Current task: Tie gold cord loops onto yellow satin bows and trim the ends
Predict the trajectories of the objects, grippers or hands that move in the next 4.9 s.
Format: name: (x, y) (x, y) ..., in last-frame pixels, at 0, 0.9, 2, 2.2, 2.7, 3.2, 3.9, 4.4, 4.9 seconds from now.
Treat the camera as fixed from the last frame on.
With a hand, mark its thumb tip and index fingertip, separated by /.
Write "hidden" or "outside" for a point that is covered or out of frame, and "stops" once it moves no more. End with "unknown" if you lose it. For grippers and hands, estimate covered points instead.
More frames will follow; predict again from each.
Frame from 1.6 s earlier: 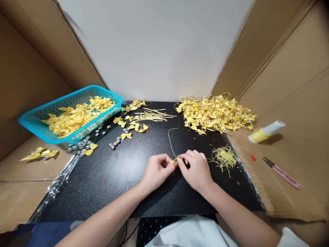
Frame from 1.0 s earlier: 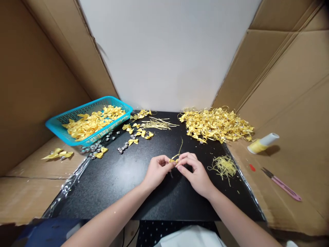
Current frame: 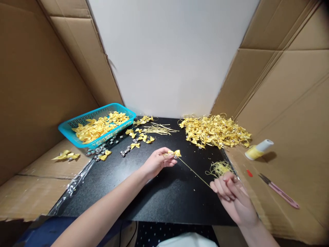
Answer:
yellow satin bow with bell and gold loop: (174, 154) (194, 190) (181, 157) (181, 157) (180, 157) (181, 159) stops
needle with yellow thread: (195, 174) (189, 165) (186, 162) (185, 162) (186, 162) (185, 164) (185, 165) (186, 162) hidden
left hand: (175, 156)/(170, 155) (194, 189)/(186, 189) (180, 158)/(176, 161) (180, 158)/(176, 161) (181, 159)/(176, 162) (181, 161)/(176, 163) (181, 162)/(177, 164) (181, 162)/(175, 164) (182, 162)/(178, 164)
right hand: (229, 178)/(225, 182) (180, 147)/(181, 148) (190, 162)/(189, 169) (190, 161)/(190, 168) (190, 161)/(190, 169) (189, 162)/(189, 169) (187, 160)/(188, 167) (188, 162)/(187, 168) (184, 162)/(183, 168)

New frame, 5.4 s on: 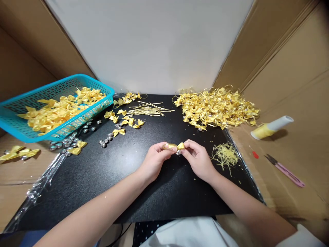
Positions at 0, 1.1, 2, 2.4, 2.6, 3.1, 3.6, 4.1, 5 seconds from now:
yellow satin bow with bell and gold loop: (177, 148) (177, 147) (170, 140) (173, 145) (175, 147) (177, 148) stops
needle with yellow thread: hidden (184, 151) (212, 140) (177, 153) (177, 155) (181, 152) hidden hidden hidden
left hand: (178, 151)/(174, 153) (177, 148)/(173, 151) (172, 142)/(169, 144) (175, 147)/(171, 142) (176, 149)/(174, 149) (179, 152)/(173, 150) (175, 150)/(174, 152) (176, 150)/(174, 151) (176, 151)/(174, 155)
right hand: (179, 148)/(179, 153) (191, 149)/(188, 153) (290, 131)/(286, 132) (180, 152)/(177, 150) (181, 153)/(177, 152) (184, 152)/(182, 155) (184, 154)/(180, 157) stops

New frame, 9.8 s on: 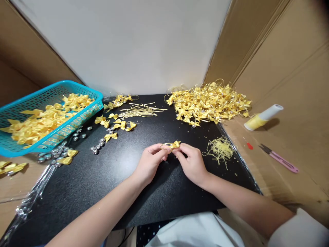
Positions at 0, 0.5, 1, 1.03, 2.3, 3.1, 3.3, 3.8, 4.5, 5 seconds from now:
yellow satin bow with bell and gold loop: (174, 145) (172, 146) (172, 144) (171, 143) (169, 155) (159, 137) (158, 136) (157, 133) (162, 146) (167, 140)
needle with yellow thread: hidden (175, 148) (177, 147) (178, 145) (194, 154) (165, 135) (160, 132) (150, 126) hidden hidden
left hand: (171, 150)/(171, 152) (170, 150)/(172, 150) (169, 146)/(170, 150) (169, 145)/(169, 149) (169, 146)/(160, 158) (155, 121)/(159, 122) (168, 133)/(170, 134) (155, 128)/(160, 133) (163, 136)/(168, 146) (167, 135)/(168, 127)
right hand: (173, 150)/(172, 157) (174, 150)/(174, 149) (181, 144)/(178, 148) (186, 142)/(183, 146) (218, 120)/(216, 123) (161, 133)/(163, 135) (157, 124)/(157, 126) (158, 128)/(153, 129) (156, 131)/(156, 130) (159, 131)/(159, 131)

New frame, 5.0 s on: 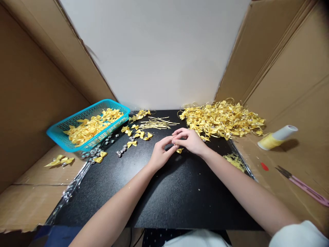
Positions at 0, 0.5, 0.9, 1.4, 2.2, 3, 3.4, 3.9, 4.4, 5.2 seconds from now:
needle with yellow thread: hidden (177, 143) (179, 140) (183, 137) (186, 141) (185, 141) (183, 139) (182, 139) (184, 139) (194, 156)
left hand: (179, 146)/(180, 139) (170, 137)/(172, 138) (176, 144)/(174, 151) (175, 149)/(175, 151) (172, 145)/(173, 147) (172, 144)/(172, 145) (169, 146)/(172, 145) (171, 148)/(173, 148) (173, 151)/(176, 147) (173, 151)/(176, 155)
right hand: (172, 142)/(173, 142) (175, 138)/(175, 139) (177, 135)/(179, 134) (186, 123)/(189, 118) (191, 131)/(193, 126) (189, 129)/(192, 125) (187, 128)/(192, 124) (187, 127)/(193, 123) (187, 127)/(193, 123) (202, 156)/(201, 151)

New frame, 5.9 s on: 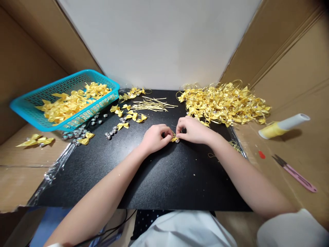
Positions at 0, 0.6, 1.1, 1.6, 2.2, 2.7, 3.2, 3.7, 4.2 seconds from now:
needle with yellow thread: (182, 134) (175, 128) stops
left hand: (170, 136)/(172, 140) (171, 139)/(174, 138) (171, 136)/(171, 140) (175, 135)/(175, 135) (177, 136)/(174, 134) (174, 135)/(173, 138) (177, 133)/(174, 135) (174, 133)/(174, 134) (173, 134)/(173, 132)
right hand: (178, 135)/(179, 137) (179, 134)/(179, 136) (180, 134)/(180, 137) (177, 134)/(178, 136) (177, 132)/(178, 134) (178, 130)/(179, 132) (176, 131)/(177, 132) (177, 129)/(178, 131) (178, 126)/(178, 128)

